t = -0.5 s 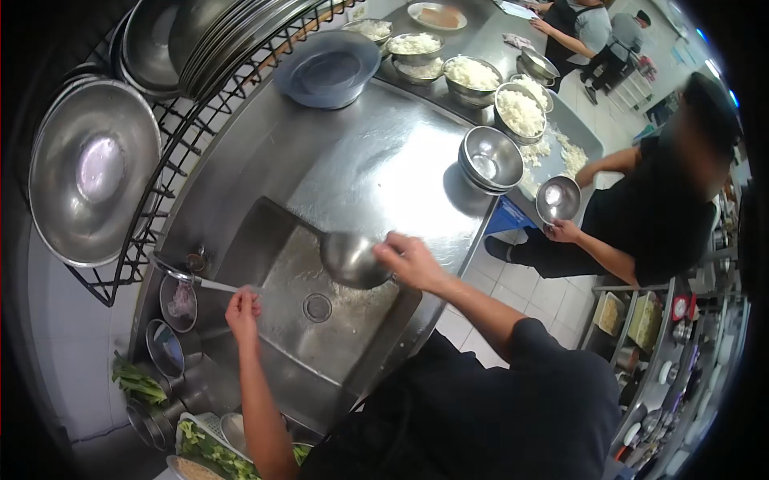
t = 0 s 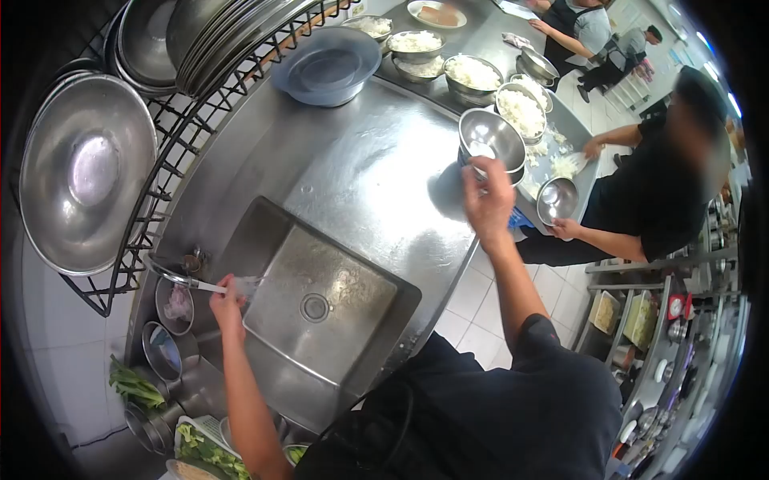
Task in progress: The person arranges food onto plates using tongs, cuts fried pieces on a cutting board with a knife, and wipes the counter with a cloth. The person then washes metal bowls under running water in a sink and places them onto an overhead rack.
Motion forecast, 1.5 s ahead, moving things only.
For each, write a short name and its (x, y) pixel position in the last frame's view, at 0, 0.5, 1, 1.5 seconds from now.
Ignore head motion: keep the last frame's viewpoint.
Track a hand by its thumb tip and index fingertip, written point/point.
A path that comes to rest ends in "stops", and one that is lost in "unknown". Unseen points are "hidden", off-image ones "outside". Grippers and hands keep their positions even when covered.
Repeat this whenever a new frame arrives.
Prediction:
small steel bowl: (491, 140) (480, 154) hidden hidden
stack of small steel bowls: (493, 166) (481, 162) (302, 323) (273, 326)
left hand: (231, 275)/(230, 272) (268, 305)/(267, 299) (270, 309)/(275, 282) (240, 321)/(243, 289)
right hand: (465, 168)/(474, 163) (483, 180)/(486, 180) (345, 319)/(340, 287) (323, 339)/(332, 313)

